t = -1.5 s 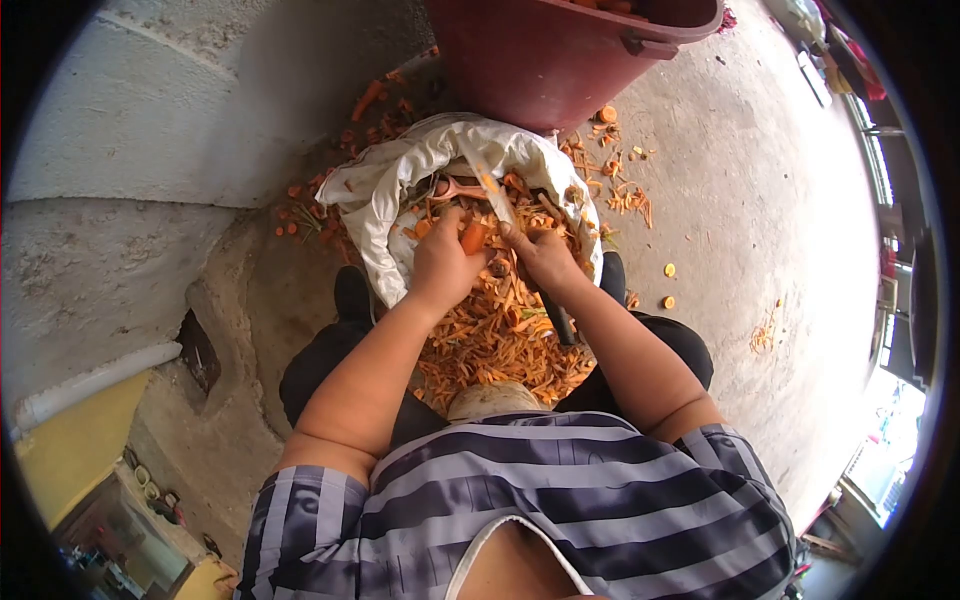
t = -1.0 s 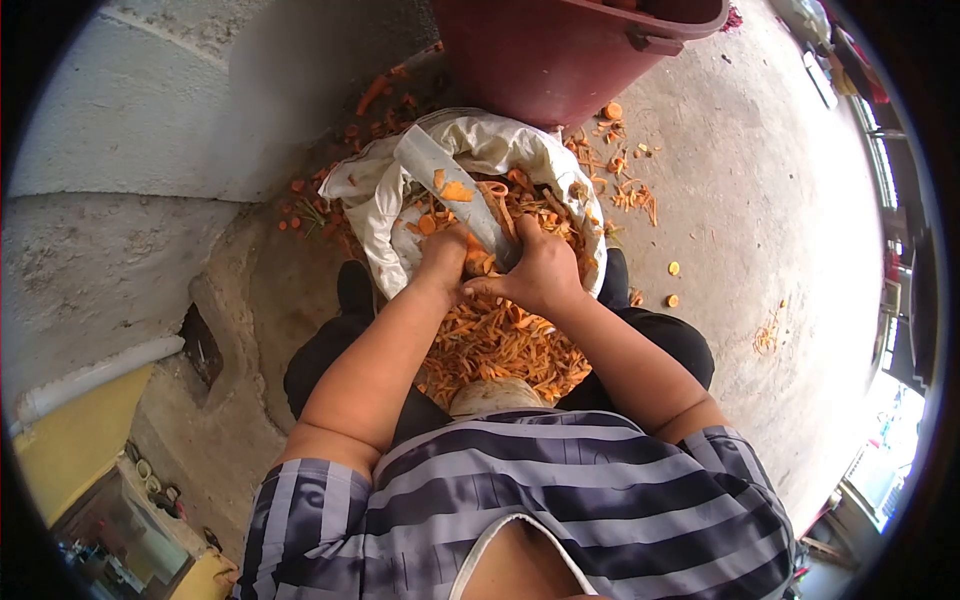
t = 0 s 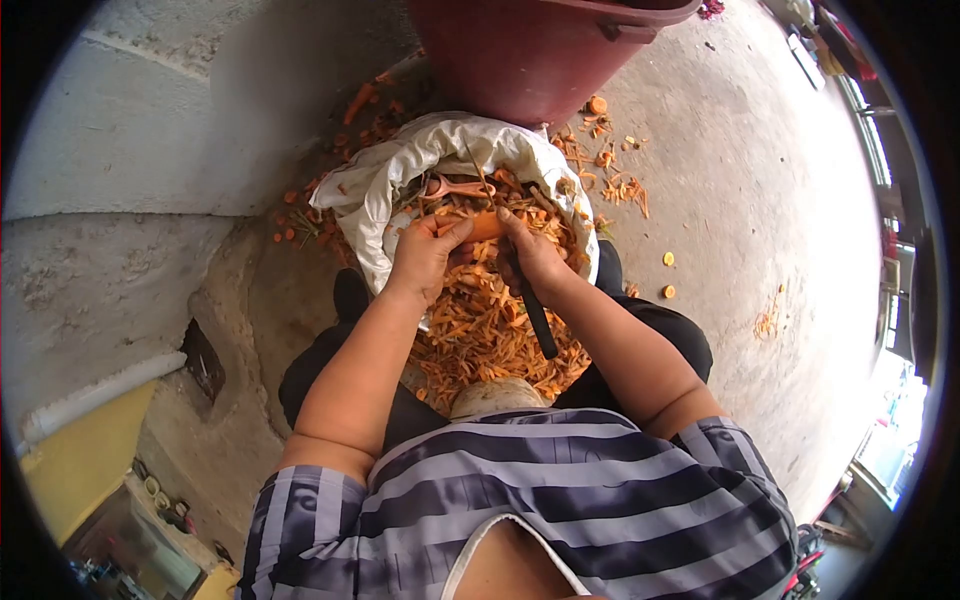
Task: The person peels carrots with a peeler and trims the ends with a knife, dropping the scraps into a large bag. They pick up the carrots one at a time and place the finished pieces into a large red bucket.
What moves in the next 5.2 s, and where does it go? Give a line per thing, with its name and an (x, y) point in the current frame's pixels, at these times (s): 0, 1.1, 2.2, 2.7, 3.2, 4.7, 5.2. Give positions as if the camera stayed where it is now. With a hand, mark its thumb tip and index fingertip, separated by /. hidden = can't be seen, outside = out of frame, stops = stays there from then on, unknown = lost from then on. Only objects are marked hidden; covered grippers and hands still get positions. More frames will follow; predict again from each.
large knife with black handle: (510, 252) (615, 249) (612, 234) (607, 238) (546, 235) (491, 155) (515, 188)
left hand: (466, 222)/(463, 223) (612, 89)/(606, 70) (497, 277)/(505, 242) (427, 299)/(431, 260) (483, 258)/(477, 228) (408, 231)/(399, 217) (422, 227)/(410, 212)
right hand: (505, 209)/(503, 250) (619, 201)/(599, 231) (616, 213)/(598, 243) (609, 218)/(593, 247) (556, 282)/(571, 267) (509, 175)/(512, 164) (474, 187)/(462, 173)

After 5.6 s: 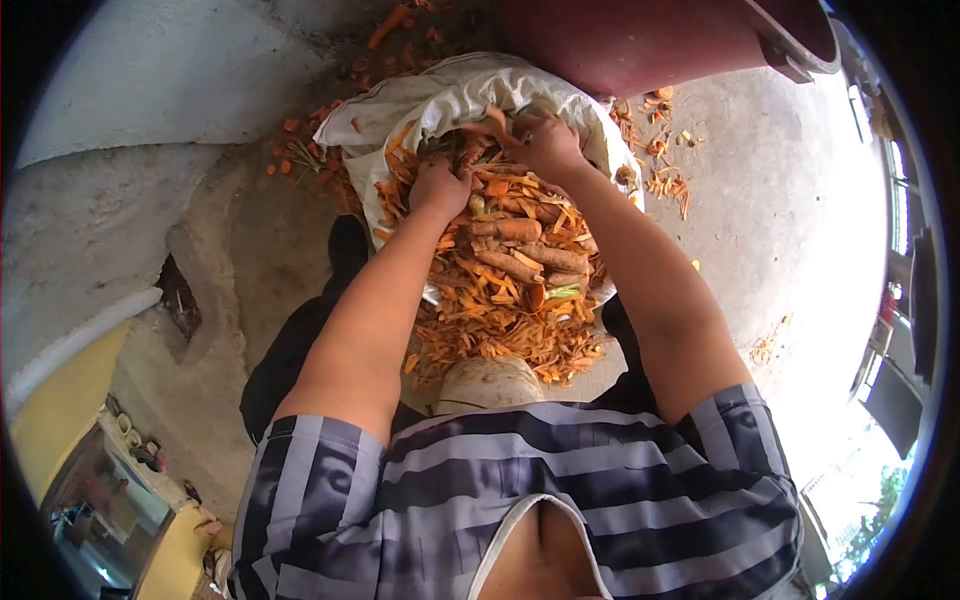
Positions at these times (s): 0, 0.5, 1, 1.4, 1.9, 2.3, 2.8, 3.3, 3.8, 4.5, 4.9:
orange Y-shaped peeler: (499, 132) (625, 208) (611, 177) (640, 195) (639, 197) (635, 196) (640, 194) (645, 194) (659, 196) (647, 193) (642, 192)
long tapered carrot: hidden hidden hidden hidden (531, 177) (537, 181) (571, 206) (631, 257) stops
unpeeled brownish carrot: (554, 258) (554, 258) (554, 258) (554, 258) (554, 258) (554, 258) (554, 258) (554, 258) (554, 258) (598, 242) (534, 187)
left hand: (464, 183)/(447, 164) (481, 180)/(460, 156) (552, 225)/(551, 214) (553, 203)/(551, 175) (519, 229)/(521, 204) (491, 163)/(482, 153) (500, 195)/(495, 173) (604, 253)/(603, 241) (578, 210)/(574, 202) (569, 250)/(570, 227) (565, 238)/(565, 229)
right hand: (512, 142)/(523, 134) (648, 251)/(658, 238) (667, 231)/(669, 222) (678, 256)/(690, 230) (687, 248)/(684, 225) (684, 250)/(682, 227) (688, 242)/(682, 223) (688, 245)/(690, 222) (706, 250)/(703, 231) (692, 248)/(690, 227) (690, 248)/(689, 226)

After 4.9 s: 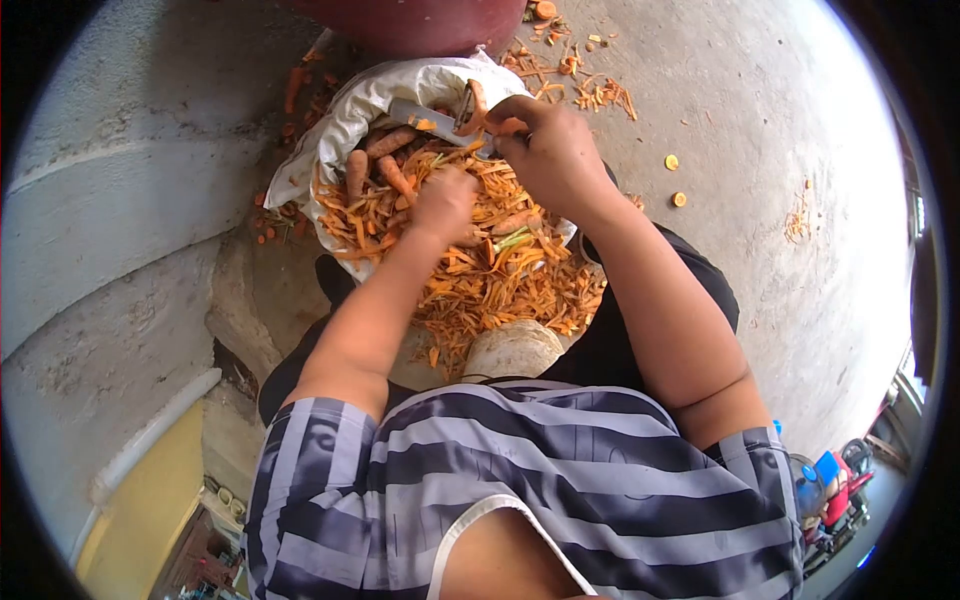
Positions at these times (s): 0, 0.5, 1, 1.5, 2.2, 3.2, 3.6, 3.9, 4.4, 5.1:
unpeeled brownish carrot: (470, 237) (470, 237) (430, 181) (396, 136) stops
short thick unpeeled carrot: (514, 222) (499, 215) (399, 151) stops
left hand: (465, 191)/(466, 184) (489, 208)/(486, 202) (477, 231)/(476, 221) (428, 170)/(421, 155) (495, 239)/(493, 237) (428, 231)/(413, 225) (427, 239)/(408, 224) (454, 263)/(413, 240) (478, 283)/(488, 247) (407, 250)/(414, 233)

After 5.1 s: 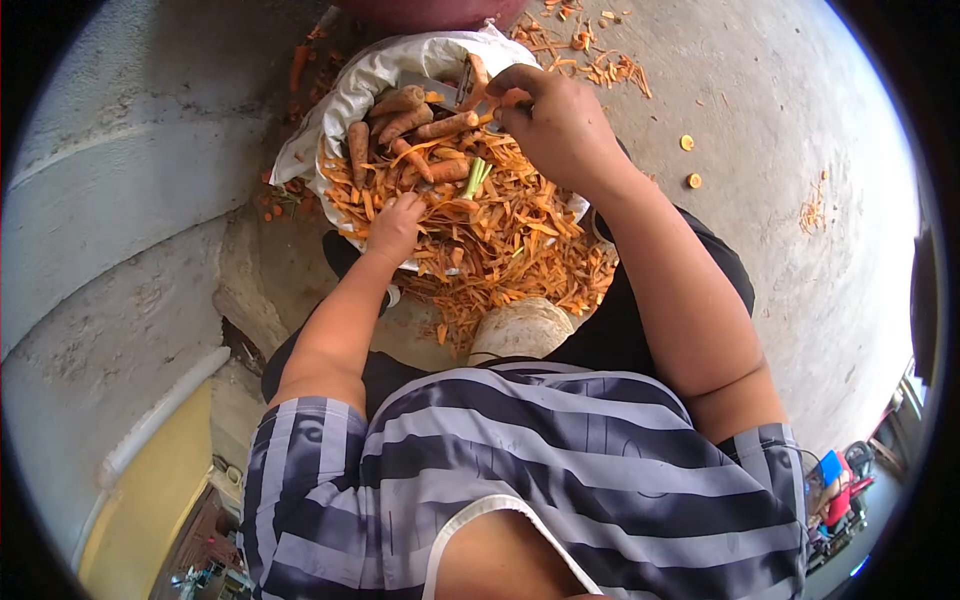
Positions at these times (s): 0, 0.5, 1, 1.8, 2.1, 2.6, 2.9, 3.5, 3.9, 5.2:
orange Y-shaped peeler: (485, 90) (480, 96) (483, 97) (481, 87) (480, 85) (472, 83) (411, 124) (352, 149) (344, 148) (452, 83)
long tapered carrot: (411, 157) (411, 157) (411, 157) (411, 157) (406, 150) (381, 159) (369, 258) (314, 185) (306, 184) (299, 240)
left hand: (413, 224)/(421, 207) (497, 244)/(499, 235) (489, 249)/(502, 240) (477, 222)/(482, 217) (442, 179)/(441, 163) (394, 174)/(372, 167) (343, 189)/(351, 182) (304, 173)/(330, 172) (295, 171)/(320, 165) (358, 192)/(402, 191)
right hand: (506, 111)/(502, 90) (503, 116)/(495, 97) (506, 118)/(497, 101) (503, 109)/(496, 87) (501, 111)/(498, 90) (494, 115)/(483, 101) (430, 222)/(415, 121) (330, 223)/(355, 194) (326, 209)/(335, 177) (447, 34)/(465, 42)

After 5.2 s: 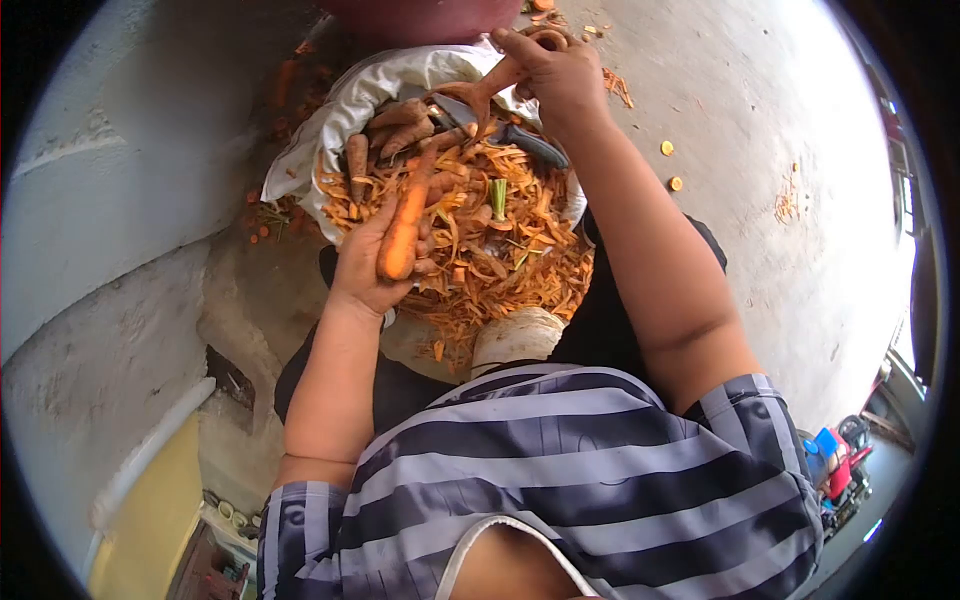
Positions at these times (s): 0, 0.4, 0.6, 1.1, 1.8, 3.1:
orange Y-shaped peeler: (486, 90) (494, 91) (436, 193) (433, 230) (492, 102) (460, 164)
long tapered carrot: (406, 217) (395, 248) (383, 235) (374, 242) (404, 245) (375, 237)
left hand: (387, 196)/(431, 196) (402, 204)/(440, 203) (395, 198)/(428, 192) (412, 208)/(441, 211) stops
right hand: (487, 42)/(497, 51) (502, 46)/(516, 53) (413, 125)/(428, 128) (401, 175)/(418, 175) (507, 43)/(513, 53) (451, 109)/(467, 113)

